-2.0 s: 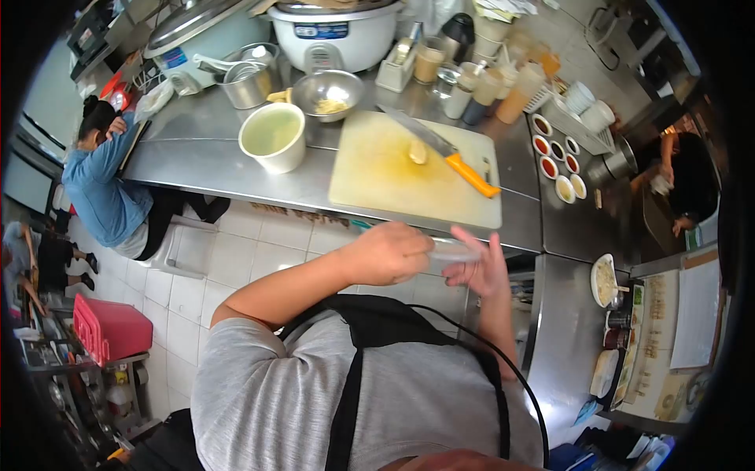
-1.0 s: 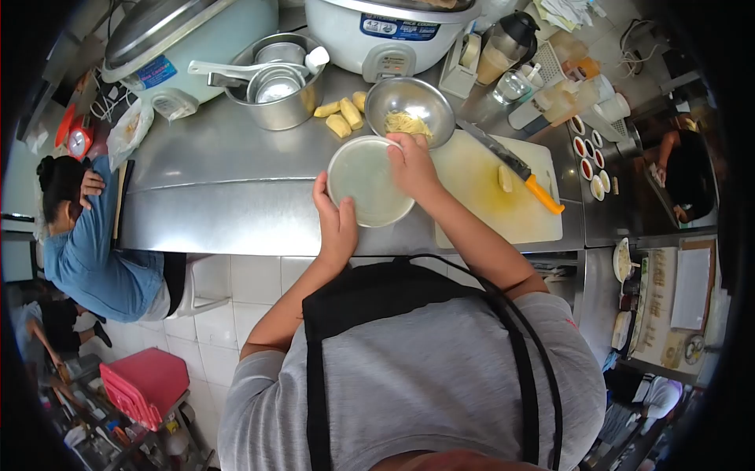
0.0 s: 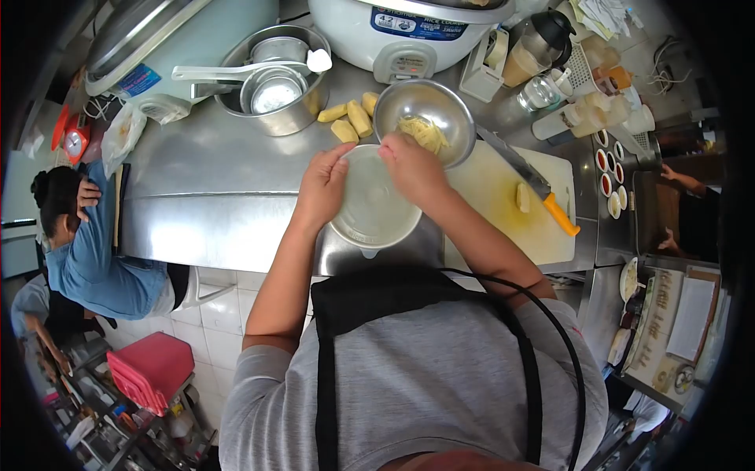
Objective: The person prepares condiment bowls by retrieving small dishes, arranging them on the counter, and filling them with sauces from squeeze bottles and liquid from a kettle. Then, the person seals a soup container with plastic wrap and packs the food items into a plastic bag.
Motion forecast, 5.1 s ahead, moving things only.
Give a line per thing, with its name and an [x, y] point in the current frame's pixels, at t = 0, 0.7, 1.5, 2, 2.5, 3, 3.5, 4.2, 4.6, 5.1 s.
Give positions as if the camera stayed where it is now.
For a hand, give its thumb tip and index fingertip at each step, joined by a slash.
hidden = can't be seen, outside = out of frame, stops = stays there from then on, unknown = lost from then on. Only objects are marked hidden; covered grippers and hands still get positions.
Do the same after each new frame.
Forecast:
clear plastic bag: hidden hidden hidden hidden hidden hidden hidden outside outside [126, 210]
strip of clear tape: hidden hidden hidden hidden [382, 198] [367, 188] [376, 193] [376, 193] hidden hidden
left hand: [343, 161]/[350, 149] [343, 156]/[353, 150] [414, 92]/[405, 77] [480, 84]/[472, 80] [292, 146]/[289, 154] [324, 177]/[311, 166] [322, 191]/[323, 177] [317, 200]/[317, 191] [138, 137]/[212, 97] [132, 239]/[129, 228]
right hand: [385, 150]/[390, 150] [383, 149]/[387, 148] [516, 77]/[502, 85] [502, 198]/[500, 206] [460, 222]/[460, 228] [422, 204]/[427, 189] [498, 52]/[490, 42] unknown

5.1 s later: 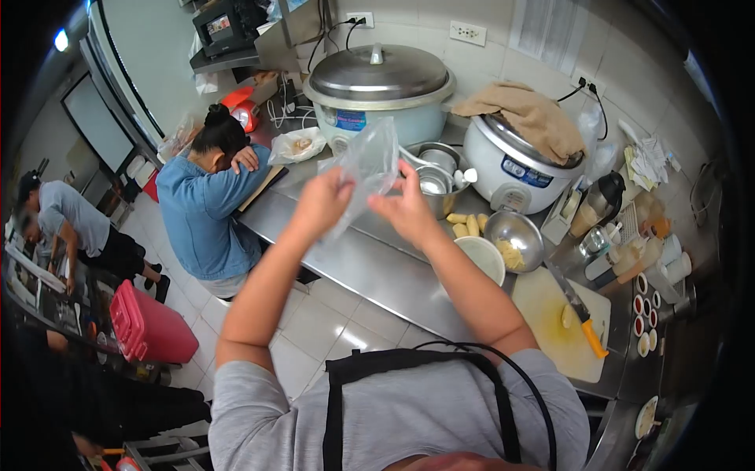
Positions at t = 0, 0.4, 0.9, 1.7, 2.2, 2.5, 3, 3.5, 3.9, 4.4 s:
white paper soup container: [481, 259] [481, 259] [481, 259] [481, 259] [481, 259] [481, 259] [481, 259] [481, 259] [469, 268] [459, 246]
clear round plastic lid: [483, 258] [483, 258] [483, 258] [483, 258] [483, 258] [483, 258] [483, 258] [483, 258] [474, 267] [466, 245]
clear plastic bag: [363, 171] [310, 226] [353, 243] [375, 270] [382, 270] [387, 268] [388, 264] [395, 259] [389, 259] [385, 257]
left hand: [346, 188]/[345, 183] [276, 219]/[284, 217] [313, 262]/[308, 249] [350, 246]/[352, 246] [366, 283]/[370, 254] [370, 286]/[374, 263] [360, 283]/[356, 279] [372, 265]/[374, 253] [371, 248]/[367, 234] [371, 242]/[367, 238]
right hand: [380, 196]/[384, 179] [340, 269]/[338, 253] [377, 229]/[373, 215] [389, 268]/[382, 265] [401, 281]/[390, 268] [399, 279]/[390, 265] [415, 268]/[412, 263] [484, 245]/[492, 233] [480, 288]/[476, 280] [480, 273]/[483, 249]

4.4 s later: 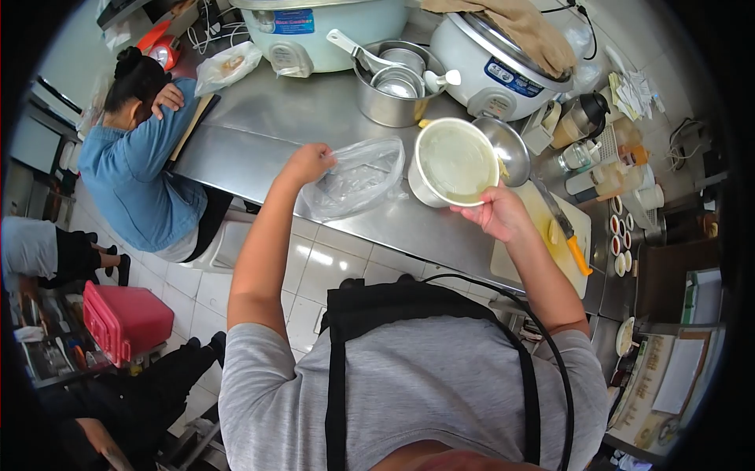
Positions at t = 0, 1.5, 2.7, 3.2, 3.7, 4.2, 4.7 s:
white paper soup container: [453, 162] [378, 182] [438, 174] stops
clear round plastic lid: [457, 159] [378, 181] [452, 171] stops
clear plastic bag: [354, 178] [375, 190] [407, 128] [406, 136] [389, 147] [392, 144] [381, 144]
left hand: [335, 163]/[328, 158] [376, 133]/[373, 140] [302, 56]/[303, 50] [400, 151]/[402, 123] [403, 149]/[402, 134] [407, 131]/[403, 123] [413, 169]/[404, 133]
right hand: [480, 194]/[476, 164] [415, 189]/[400, 168] [492, 110]/[491, 91] [395, 133]/[397, 114] [425, 156]/[433, 140] [401, 159]/[412, 131] [377, 142]/[373, 124]

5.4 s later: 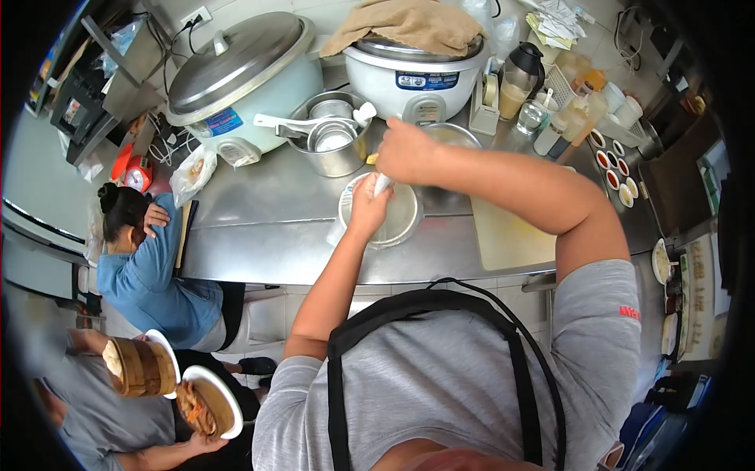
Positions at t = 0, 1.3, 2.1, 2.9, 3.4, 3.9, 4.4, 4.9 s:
white paper soup container: [387, 212] [541, 115] [400, 216] [414, 218] stops
clear round plastic lid: [387, 210] [535, 104] [402, 211] [415, 213] stops
clear plastic bag: [381, 200] [534, 113] [394, 215] [412, 221] [410, 217] [407, 220] [409, 218] [409, 206]
left hand: [392, 188]/[392, 183] [506, 46]/[495, 40] [389, 189]/[388, 186] [406, 198]/[404, 194] [406, 193]/[400, 194] [401, 197]/[400, 195] [405, 204]/[397, 197] [403, 199]/[391, 196]
right hand: [398, 169]/[398, 166] [477, 46]/[444, 26] [394, 205]/[396, 212] [411, 197]/[405, 188] [417, 198]/[414, 192] [410, 192]/[412, 187] [403, 186]/[403, 188] unknown

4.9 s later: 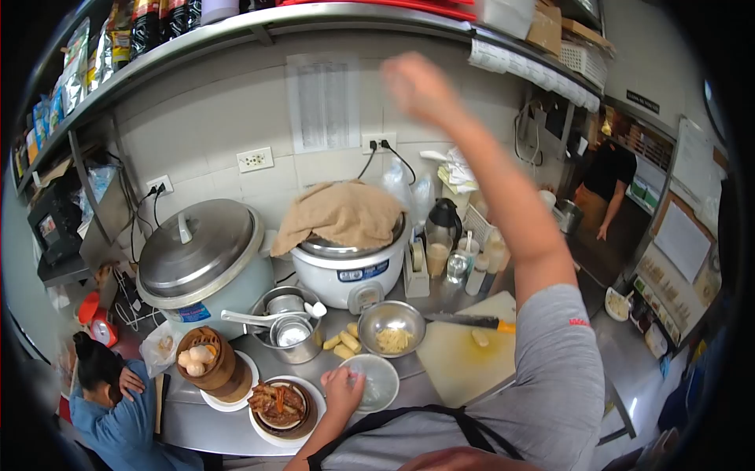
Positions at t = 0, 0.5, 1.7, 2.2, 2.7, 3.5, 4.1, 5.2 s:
white paper soup container: [372, 383] [372, 383] [372, 383] [372, 383] [372, 383] [372, 383] [372, 383] [508, 379]
clear round plastic lid: [372, 383] [372, 383] [372, 383] [372, 383] [372, 383] [372, 383] [372, 383] [514, 370]
clear plastic bag: [369, 382] [370, 382] [370, 382] [370, 382] [370, 382] [370, 382] [370, 382] [508, 371]
red carrier bag: [407, 5] hidden [370, 440] outside outside [441, 446] [398, 461] [443, 452]

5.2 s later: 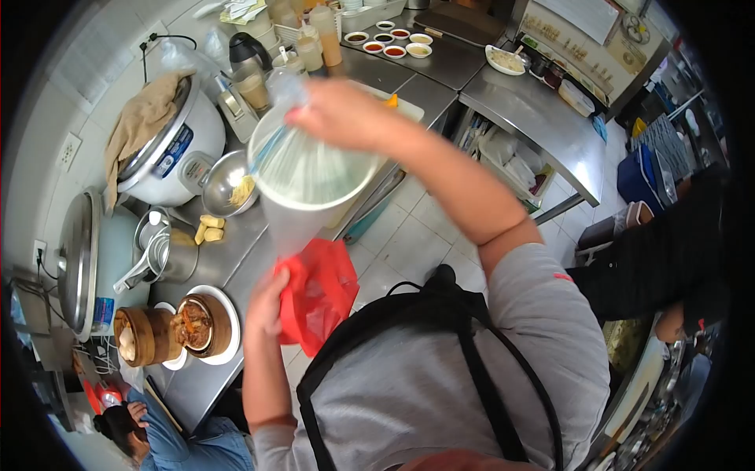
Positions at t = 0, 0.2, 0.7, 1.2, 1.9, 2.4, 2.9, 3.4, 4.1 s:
white paper soup container: [309, 171] [460, 87] [585, 76] hidden hidden hidden hidden hidden hidden
clear round plastic lid: [314, 155] [467, 70] [590, 70] hidden hidden hidden hidden hidden hidden
clear plastic bag: [306, 159] [463, 77] [589, 70] hidden hidden hidden hidden hidden [484, 41]
red carrier bag: [319, 292] [380, 208] [545, 125] [499, 87] [485, 38] [469, 54] [475, 55] [490, 61] [482, 36]
left hand: [287, 266]/[300, 255] [372, 129]/[386, 133] [536, 51]/[540, 59] [556, 87]/[549, 89] [455, 38]/[449, 35] [486, 64]/[484, 70] [510, 95]/[505, 102] [480, 39]/[476, 35] [454, 15]/[455, 16]
right hand: [289, 119]/[301, 110] [458, 26]/[463, 27] [588, 47]/[590, 48] [509, 85]/[511, 76] [501, 29]/[500, 27] [477, 42]/[476, 42] [482, 40]/[477, 35] [483, 54]/[479, 48] [497, 46]/[495, 26]

